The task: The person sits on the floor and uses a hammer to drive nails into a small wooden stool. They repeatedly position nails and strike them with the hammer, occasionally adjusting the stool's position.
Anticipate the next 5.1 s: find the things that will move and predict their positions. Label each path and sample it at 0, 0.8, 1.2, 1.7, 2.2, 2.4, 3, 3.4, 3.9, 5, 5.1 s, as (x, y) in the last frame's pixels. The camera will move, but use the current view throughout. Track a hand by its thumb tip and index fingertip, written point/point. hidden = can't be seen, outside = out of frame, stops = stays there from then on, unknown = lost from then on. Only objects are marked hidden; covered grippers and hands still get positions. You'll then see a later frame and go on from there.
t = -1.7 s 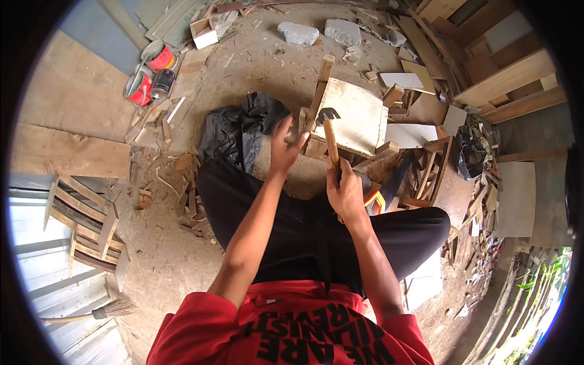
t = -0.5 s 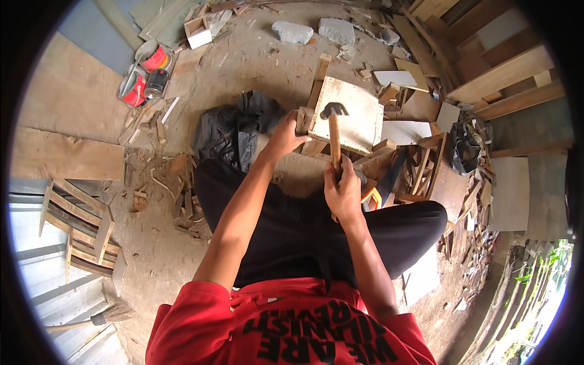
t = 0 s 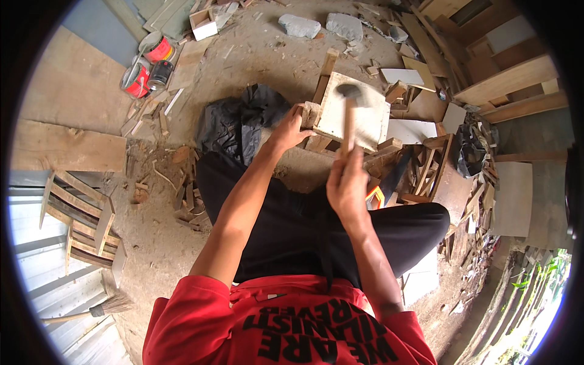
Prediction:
claw hammer with wooden handle: (349, 126) (329, 141) (329, 143) (331, 134) (339, 144) (329, 142) (349, 137) (345, 141) (333, 139) stops
left hand: (313, 132)/(308, 106) (301, 83)/(309, 80) (304, 99)/(312, 82) (305, 96)/(311, 82) (305, 98)/(311, 81) (306, 97)/(313, 82) (305, 95)/(310, 82) (304, 98)/(311, 82) (303, 98)/(309, 84) (309, 91)/(310, 88) (309, 91)/(311, 88)
right hand: (335, 161)/(348, 145) (329, 158)/(331, 150) (332, 161)/(337, 149) (332, 154)/(333, 145) (334, 163)/(335, 157) (330, 160)/(333, 152) (344, 157)/(341, 156) (344, 157)/(349, 154) (328, 160)/(338, 150) (335, 164)/(344, 147) (334, 166)/(342, 152)

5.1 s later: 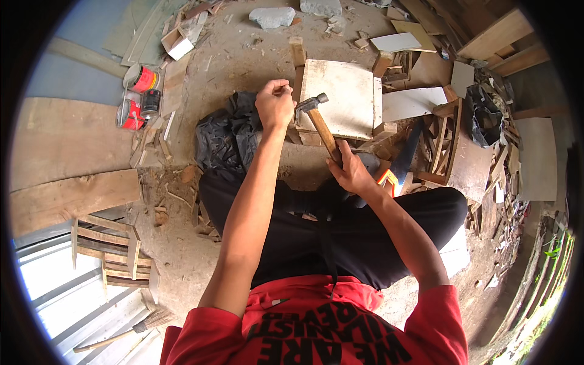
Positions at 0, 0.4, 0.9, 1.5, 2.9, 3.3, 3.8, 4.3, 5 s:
claw hammer with wooden handle: (326, 133) (322, 138) (316, 142) (325, 120) (325, 140) (319, 148) (322, 148) (324, 142) (330, 118)
right hand: (331, 162)/(337, 144) (322, 167)/(333, 152) (314, 163)/(324, 157) (327, 142)/(336, 149) (324, 172)/(336, 173) (312, 176)/(320, 171) (317, 173)/(327, 168) (319, 160)/(329, 158) (317, 144)/(327, 143)

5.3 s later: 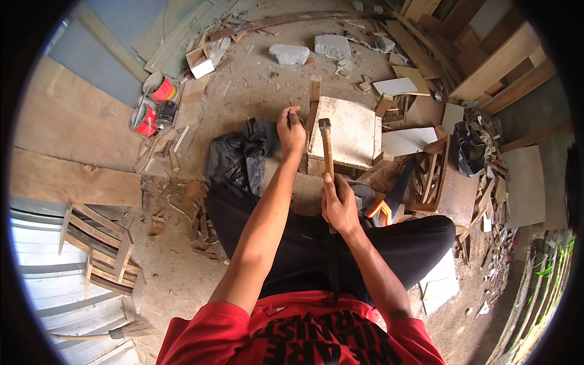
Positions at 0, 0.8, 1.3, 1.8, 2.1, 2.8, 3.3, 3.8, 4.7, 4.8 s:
claw hammer with wooden handle: (328, 159) (340, 140) (321, 162) (320, 169) (322, 160) (330, 183) (319, 165) (326, 177) (338, 179) (340, 180)
right hand: (325, 176)/(320, 183) (335, 166)/(324, 170) (322, 177)/(317, 186) (325, 181)/(320, 191) (323, 177)/(316, 184) (330, 193)/(321, 203) (320, 173)/(313, 186) (327, 190)/(321, 203) (339, 188)/(331, 201) (339, 187)/(331, 201)

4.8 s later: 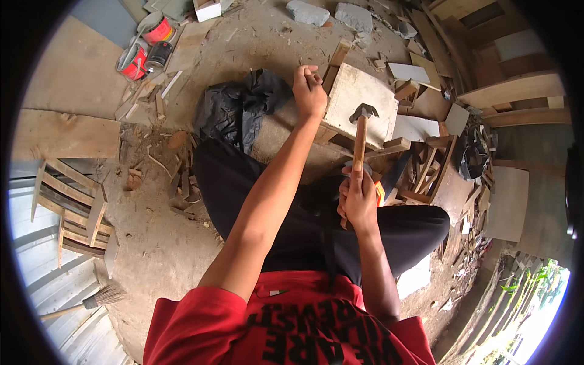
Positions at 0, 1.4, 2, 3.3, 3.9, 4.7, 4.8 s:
claw hammer with wooden handle: (359, 152) (349, 138) (329, 138) (325, 139) (346, 131) (345, 143) (351, 142)
left hand: (309, 70)/(317, 71) (329, 68)/(326, 76) (331, 76)/(321, 82) (330, 77)/(323, 82) (316, 61)/(325, 69) (309, 62)/(318, 66) (310, 63)/(319, 68)
right hand: (358, 161)/(344, 172) (348, 161)/(354, 156) (326, 166)/(336, 156) (320, 154)/(327, 150) (341, 152)/(334, 153) (340, 162)/(342, 166) (345, 162)/(345, 168)

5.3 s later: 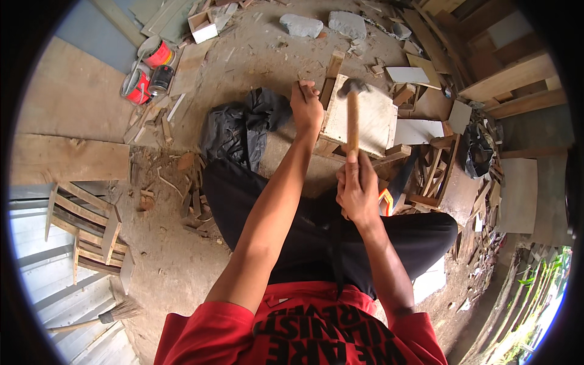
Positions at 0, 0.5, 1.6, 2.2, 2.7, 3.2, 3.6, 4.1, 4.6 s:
claw hammer with wooden handle: (352, 132) (355, 151) (368, 182) (362, 181) (366, 185) (373, 169) (368, 123) (342, 98) (324, 100)
small wooden stool with pale panel: (359, 117) (361, 118) (365, 112) (351, 99) (358, 106) (358, 112) (351, 110) (356, 110) (357, 109)
left hand: (301, 82)/(313, 85) (303, 80)/(314, 84) (338, 75)/(325, 79) (309, 78)/(304, 88) (315, 95)/(307, 88) (307, 101)/(306, 95) (312, 77)/(316, 80) (311, 78)/(315, 78) (313, 81)/(313, 73)
right hand: (351, 154)/(342, 159) (352, 177)/(350, 188) (361, 206)/(358, 201) (354, 205)/(354, 195) (357, 206)/(359, 191) (375, 204)/(366, 199) (361, 128)/(364, 124) (324, 56)/(325, 66) (290, 61)/(294, 71)

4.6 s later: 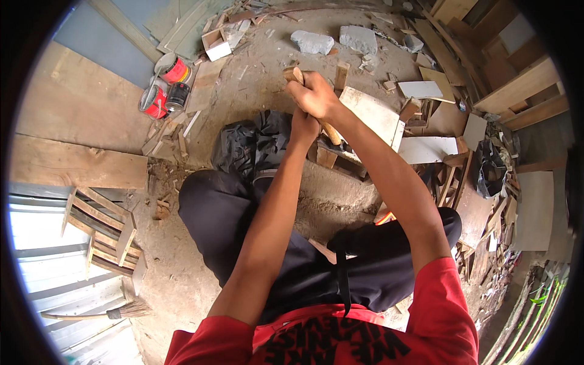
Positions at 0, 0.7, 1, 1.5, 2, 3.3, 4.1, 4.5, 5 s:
claw hammer with wooden handle: (324, 123) (329, 122) (314, 116) (322, 125) (333, 116) (344, 132) (416, 165) (432, 190) (413, 227)
left hand: (315, 102)/(317, 94) (312, 96)/(310, 97) (312, 99)/(307, 104) (312, 111)/(303, 124) (314, 115)/(306, 126) (320, 97)/(316, 104) (309, 86)/(307, 94) (335, 108)/(337, 105) (352, 217)/(354, 212)
right hand: (288, 86)/(294, 95) (284, 73)/(301, 100) (281, 93)/(286, 112) (293, 105)/(305, 122) (324, 107)/(332, 128) (357, 106)/(365, 129) (479, 177)/(465, 190) (505, 200)/(488, 214) (489, 208)/(473, 229)

